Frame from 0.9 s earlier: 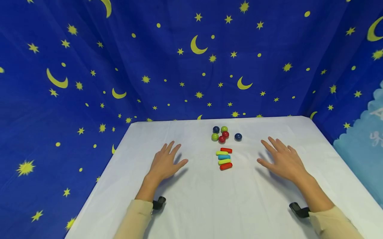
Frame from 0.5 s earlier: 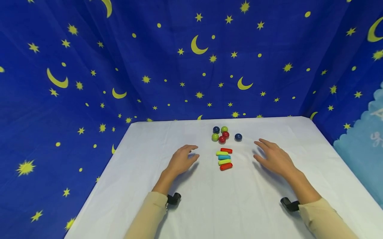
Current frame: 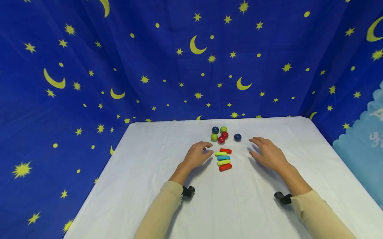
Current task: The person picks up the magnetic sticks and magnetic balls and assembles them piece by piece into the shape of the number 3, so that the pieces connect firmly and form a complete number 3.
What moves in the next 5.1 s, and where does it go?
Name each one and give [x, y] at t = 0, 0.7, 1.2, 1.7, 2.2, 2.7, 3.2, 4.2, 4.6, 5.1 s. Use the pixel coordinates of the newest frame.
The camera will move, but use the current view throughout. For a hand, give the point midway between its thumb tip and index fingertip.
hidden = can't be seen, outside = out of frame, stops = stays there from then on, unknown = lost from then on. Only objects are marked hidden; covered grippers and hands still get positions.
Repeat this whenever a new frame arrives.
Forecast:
dark blue magnetic ball: [238, 137] [238, 137] [238, 137] [238, 137] [238, 137] [238, 137] [237, 138] [238, 146] [237, 152] [236, 161]
left hand: [212, 149] [221, 149] [223, 160] [224, 168] [222, 169] [221, 169] [221, 169] [218, 164] stops
right hand: [249, 147] [245, 146] [244, 147] [242, 146] [241, 145] [239, 140] [235, 140] [236, 148] [235, 153] [233, 163]

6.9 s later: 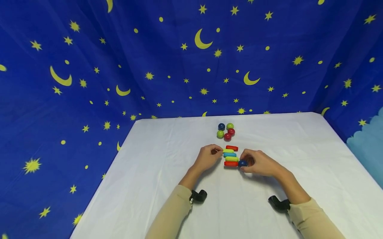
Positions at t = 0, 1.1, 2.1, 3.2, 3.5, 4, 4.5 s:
red magnetic ball: [227, 137] [228, 137] [227, 139] [226, 141] [225, 141] [220, 145] [218, 152]
left hand: [221, 151] [226, 136] [227, 139] [226, 142] [225, 142] [220, 146] [219, 152]

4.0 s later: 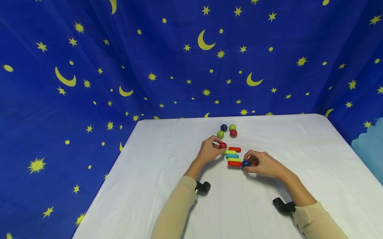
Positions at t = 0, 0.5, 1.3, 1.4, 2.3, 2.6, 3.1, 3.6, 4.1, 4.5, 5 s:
red magnetic stick: [235, 163] [235, 163] [235, 163] [235, 163] [232, 166] [232, 166] [229, 168] stops
dark blue magnetic ball: [246, 164] [246, 164] [246, 164] [246, 164] [243, 165] [243, 166] [240, 168] [238, 169] stops
red magnetic ball: [223, 146] [220, 153] [220, 162] [220, 163] [220, 164] [221, 165] [219, 166] [219, 166] hidden hidden hidden
left hand: [223, 147] [221, 154] [221, 164] [221, 165] [222, 167] [223, 167] [230, 169] stops
right hand: [243, 166] [243, 166] [243, 166] [243, 166] [241, 168] [240, 169] [238, 170] [236, 171] [234, 161] [236, 163] [238, 156]

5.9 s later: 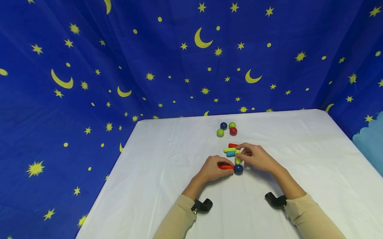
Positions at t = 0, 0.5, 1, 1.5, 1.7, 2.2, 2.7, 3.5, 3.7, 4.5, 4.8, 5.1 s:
light blue magnetic stick: [231, 154] [231, 154] [231, 154] [231, 154] [231, 154] [231, 154] [231, 154] [225, 153] [223, 152] stops
yellow magnetic stick: [230, 150] [230, 150] [230, 150] [230, 150] [230, 150] [230, 150] [230, 150] [223, 149] [222, 149] [216, 149] stops
red magnetic stick: [233, 145] [233, 145] [233, 145] [233, 145] [233, 145] [233, 145] [233, 145] [227, 143] [224, 143] stops
right hand: [235, 153] [235, 154] [235, 157] [233, 156] [233, 157] [235, 152] [235, 149] [226, 148] [224, 148] [225, 140] [232, 133] [233, 131]

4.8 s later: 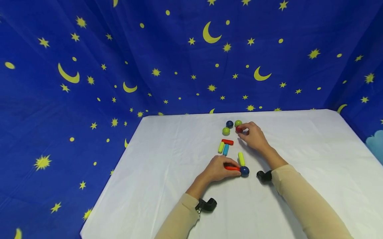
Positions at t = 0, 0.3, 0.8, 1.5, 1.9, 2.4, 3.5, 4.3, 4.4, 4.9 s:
red magnetic ball: [239, 129] [239, 128] [239, 130] [238, 134] [239, 139] [239, 144] [241, 148] [243, 149] [243, 150] [240, 150]
right hand: [238, 132] [239, 130] [241, 132] [237, 134] [236, 138] [237, 144] [240, 148] [244, 152] [244, 153] [240, 158]

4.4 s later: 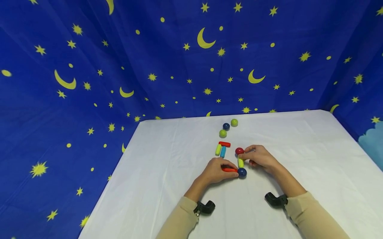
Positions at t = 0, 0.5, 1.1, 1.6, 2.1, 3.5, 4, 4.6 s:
light blue magnetic stick: [223, 152] [223, 152] [223, 152] [223, 152] [223, 149] [231, 142] [235, 141] [235, 142]
left hand: [237, 172] [237, 172] [234, 167] [225, 154] [224, 150] [230, 140] [232, 140] [229, 137]

